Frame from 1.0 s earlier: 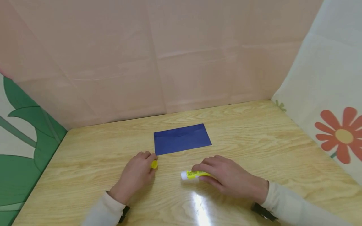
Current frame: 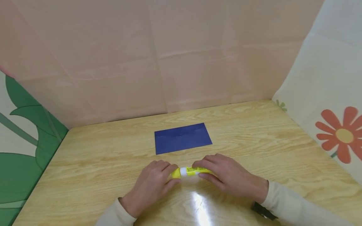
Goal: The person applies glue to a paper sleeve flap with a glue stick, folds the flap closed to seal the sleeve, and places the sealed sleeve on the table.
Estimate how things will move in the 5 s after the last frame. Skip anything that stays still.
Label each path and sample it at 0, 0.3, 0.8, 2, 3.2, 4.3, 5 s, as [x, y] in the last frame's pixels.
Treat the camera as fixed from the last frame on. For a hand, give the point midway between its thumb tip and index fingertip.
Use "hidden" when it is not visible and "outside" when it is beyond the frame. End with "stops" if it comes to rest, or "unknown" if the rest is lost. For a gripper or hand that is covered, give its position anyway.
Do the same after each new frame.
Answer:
yellow glue stick: [196, 171] [195, 171] [196, 171] [197, 173] [197, 169] [195, 172] [220, 139]
yellow glue stick cap: [176, 173] [176, 173] [177, 173] [180, 174] [180, 170] [181, 173] [210, 138]
left hand: [186, 176] [187, 177] [188, 176] [191, 176] [189, 172] [189, 173] [182, 162]
right hand: [203, 172] [203, 172] [203, 172] [202, 175] [204, 170] [204, 173] [225, 143]

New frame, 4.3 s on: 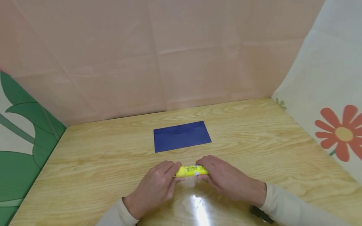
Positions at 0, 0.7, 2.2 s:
yellow glue stick: [195, 170] [220, 137] hidden
yellow glue stick cap: [180, 171] [209, 136] hidden
left hand: [189, 172] [181, 161] unknown
right hand: [203, 171] [225, 141] unknown

